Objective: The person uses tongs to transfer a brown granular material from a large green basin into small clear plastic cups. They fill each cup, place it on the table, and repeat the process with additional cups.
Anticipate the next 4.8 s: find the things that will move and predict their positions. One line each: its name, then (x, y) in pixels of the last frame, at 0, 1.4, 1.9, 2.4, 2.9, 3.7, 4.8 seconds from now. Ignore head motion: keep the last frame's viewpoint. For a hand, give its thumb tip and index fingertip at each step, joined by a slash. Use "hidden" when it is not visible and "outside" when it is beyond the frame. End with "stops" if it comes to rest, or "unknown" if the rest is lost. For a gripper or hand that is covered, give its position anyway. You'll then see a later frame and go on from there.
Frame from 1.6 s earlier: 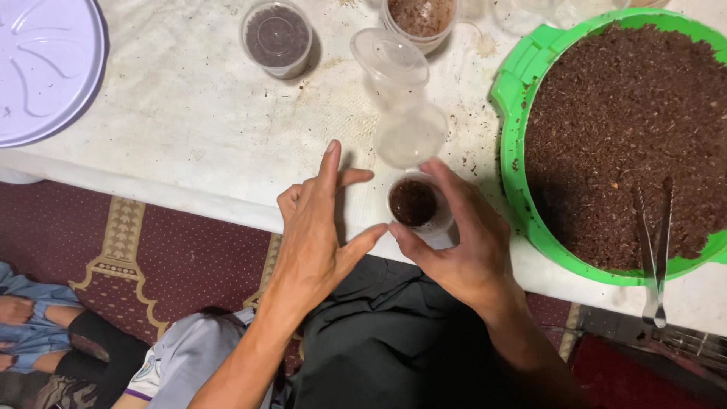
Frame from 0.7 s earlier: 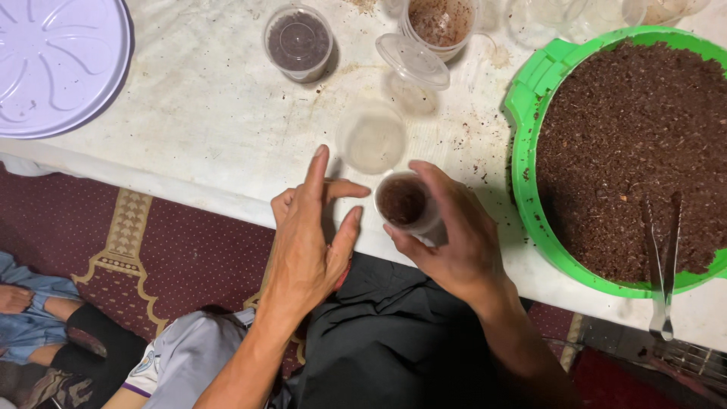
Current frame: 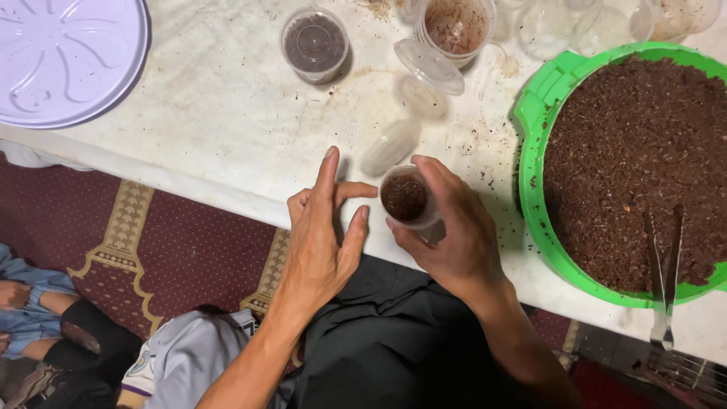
small clear cup with hinged lid: (410, 198) (412, 200) (416, 200) (412, 196) (420, 197) (423, 229) outside
metal tongs: (665, 276) (665, 276) (665, 276) (665, 276) (665, 276) (665, 276) outside
left hand: (364, 211)/(333, 156) (358, 208)/(317, 155) (359, 208)/(314, 152) (362, 209)/(320, 153) (361, 208)/(317, 154) (411, 246)/(370, 178) (685, 188)/outside
right hand: (392, 222)/(421, 164) (390, 220)/(427, 163) (394, 216)/(435, 164) (400, 216)/(423, 157) (395, 215)/(448, 161) (399, 256)/(452, 185) outside

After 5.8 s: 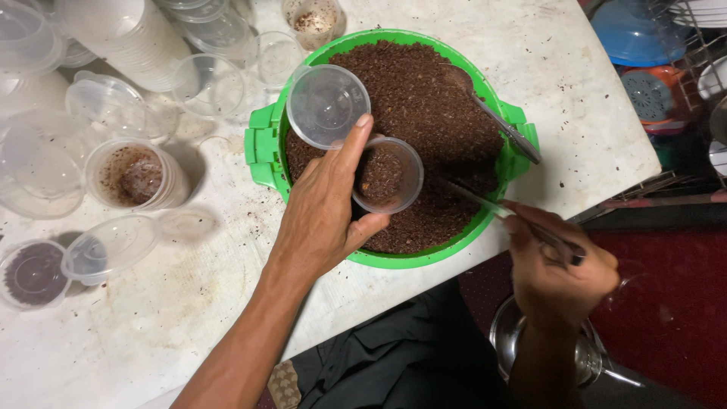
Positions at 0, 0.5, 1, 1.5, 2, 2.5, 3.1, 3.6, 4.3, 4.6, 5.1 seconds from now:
small clear cup with hinged lid: (386, 176) (392, 182) (393, 184) (399, 189) (397, 188) (392, 186) (392, 190) (391, 188) (312, 143) (293, 133) (305, 137)
metal tongs: (511, 217) (478, 230) (480, 240) (476, 227) (447, 221) (462, 234) (446, 229) (475, 225) (497, 209) (423, 235) (402, 228)
left hand: (387, 214)/(362, 125) (393, 218)/(364, 128) (398, 221)/(365, 131) (401, 223)/(372, 134) (392, 228)/(369, 132) (393, 221)/(365, 128) (392, 225)/(364, 129) (385, 223)/(369, 130) (341, 177)/(255, 87) (317, 166)/(229, 73) (326, 176)/(253, 76)
right hand: (509, 215)/(520, 209) (469, 230)/(478, 225) (467, 239)/(482, 235) (468, 221)/(476, 215) (444, 216)/(441, 212) (455, 228)/(452, 221) (436, 231)/(432, 214) (464, 217)/(466, 208) (493, 209)/(569, 229) (419, 234)/(423, 222) (398, 228)/(400, 219)

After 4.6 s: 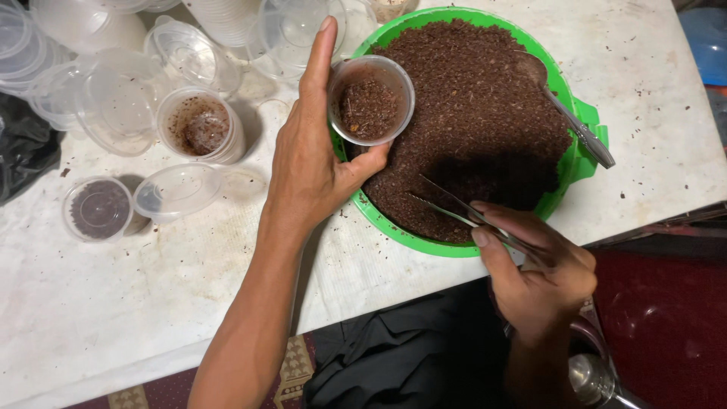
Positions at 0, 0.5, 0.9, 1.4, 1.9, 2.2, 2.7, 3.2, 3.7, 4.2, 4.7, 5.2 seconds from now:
small clear cup with hinged lid: (371, 101) (382, 107) (398, 119) (436, 150) (441, 155) (440, 155) (437, 153) (433, 149) (408, 142) (420, 152) (429, 158) (429, 158)
metal tongs: (484, 225) (463, 215) (521, 213) (512, 190) (516, 191) (502, 203) (535, 192) (521, 182) (521, 177) (545, 199) (497, 200) (531, 206)
left hand: (385, 140)/(325, 29) (393, 151)/(345, 36) (402, 161)/(363, 46) (424, 196)/(413, 75) (428, 202)/(421, 82) (427, 205)/(421, 86) (424, 203)/(418, 81) (422, 197)/(411, 74) (409, 190)/(388, 56) (450, 188)/(402, 65) (450, 189)/(412, 77) (448, 188)/(415, 77)
right hand: (480, 223)/(487, 211) (458, 214)/(462, 205) (520, 201)/(525, 216) (507, 191)/(519, 176) (521, 191)/(524, 185) (503, 201)/(507, 192) (529, 186)/(536, 179) (517, 183)/(521, 170) (522, 183)/(539, 165) (552, 200)/(569, 191) (500, 196)/(503, 188) (527, 196)/(537, 191)

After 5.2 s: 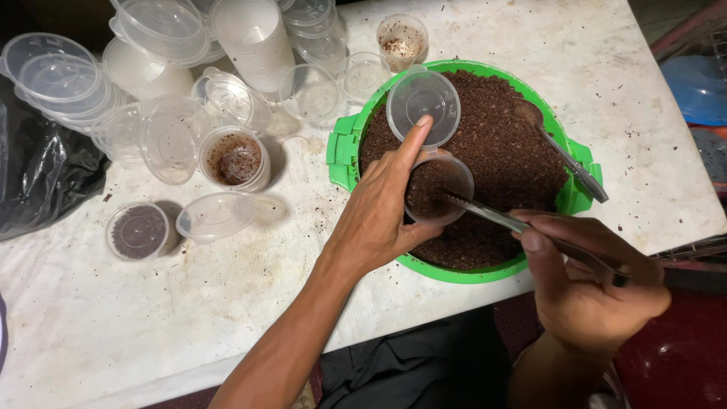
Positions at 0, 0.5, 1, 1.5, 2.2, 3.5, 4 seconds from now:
small clear cup with hinged lid: (437, 190) (439, 191) (439, 189) (428, 180) (396, 273) (280, 311) (279, 312)
metal tongs: (532, 235) (518, 216) (517, 220) (579, 224) (512, 241) stops
left hand: (455, 217)/(426, 122) (450, 222)/(425, 124) (456, 214)/(424, 121) (449, 206)/(411, 110) (431, 292)/(352, 223) (259, 353)/(184, 344) (241, 367)/(173, 357)
right hand: (527, 225)/(536, 221) (517, 210)/(516, 203) (511, 215)/(507, 210) (577, 218)/(627, 228) (447, 320)/(483, 265) (274, 339)/(265, 277) (274, 339)/(265, 276)

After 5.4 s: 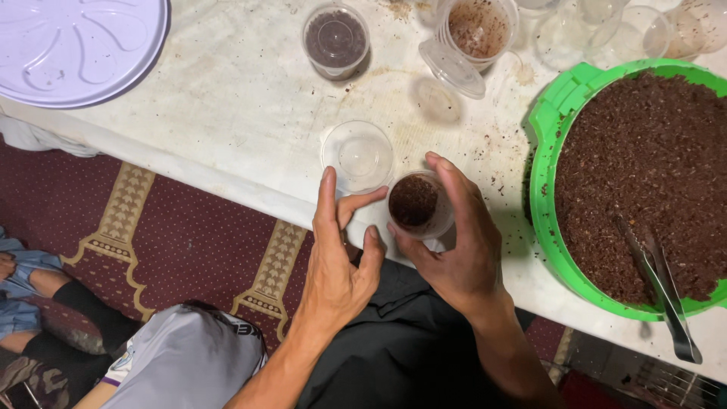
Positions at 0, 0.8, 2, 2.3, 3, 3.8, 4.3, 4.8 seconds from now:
small clear cup with hinged lid: (420, 204) (462, 221) (628, 226) (697, 188) (693, 167) (677, 180) (675, 189) (677, 196)
metal tongs: (660, 286) (660, 286) (667, 281) (681, 278) (676, 291) (692, 319) (685, 314) outside
left hand: (374, 229)/(326, 173) (384, 234)/(343, 176) (647, 271)/(665, 201) (698, 251)/(705, 168) (680, 212)/(725, 135) (646, 215)/(715, 143) (632, 219)/(713, 155) (634, 232)/(715, 159)
right hand: (394, 223)/(442, 166) (427, 238)/(487, 181) (705, 291)/(692, 304) outside (714, 313)/outside outside (724, 313)/outside outside

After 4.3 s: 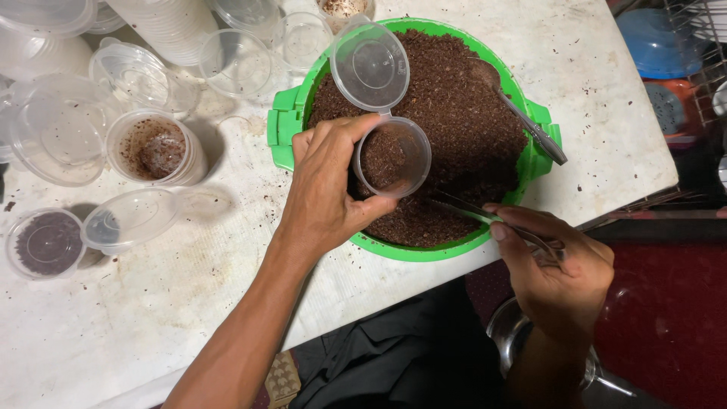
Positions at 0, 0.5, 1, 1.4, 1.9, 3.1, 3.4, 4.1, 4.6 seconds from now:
small clear cup with hinged lid: (392, 158) (397, 162) (404, 166) (394, 159) (341, 123) (393, 160) (396, 163) (398, 168) (400, 167)
metal tongs: (498, 223) (595, 223) (500, 203) (536, 217) (417, 234) (509, 232) (497, 221) (452, 218) (477, 211)
left hand: (393, 196)/(385, 121) (401, 205)/(388, 124) (404, 210)/(393, 129) (405, 199)/(387, 122) (364, 164)/(323, 86) (405, 199)/(387, 123) (405, 202)/(389, 123) (409, 205)/(393, 127) (401, 207)/(391, 127)
right hand: (497, 222)/(500, 214) (624, 212)/(635, 222) (503, 198)/(513, 190) (540, 207)/(552, 197) (420, 237)/(423, 221) (523, 231)/(532, 225) (502, 221)/(518, 216) (462, 217)/(467, 213) (486, 206)/(490, 200)

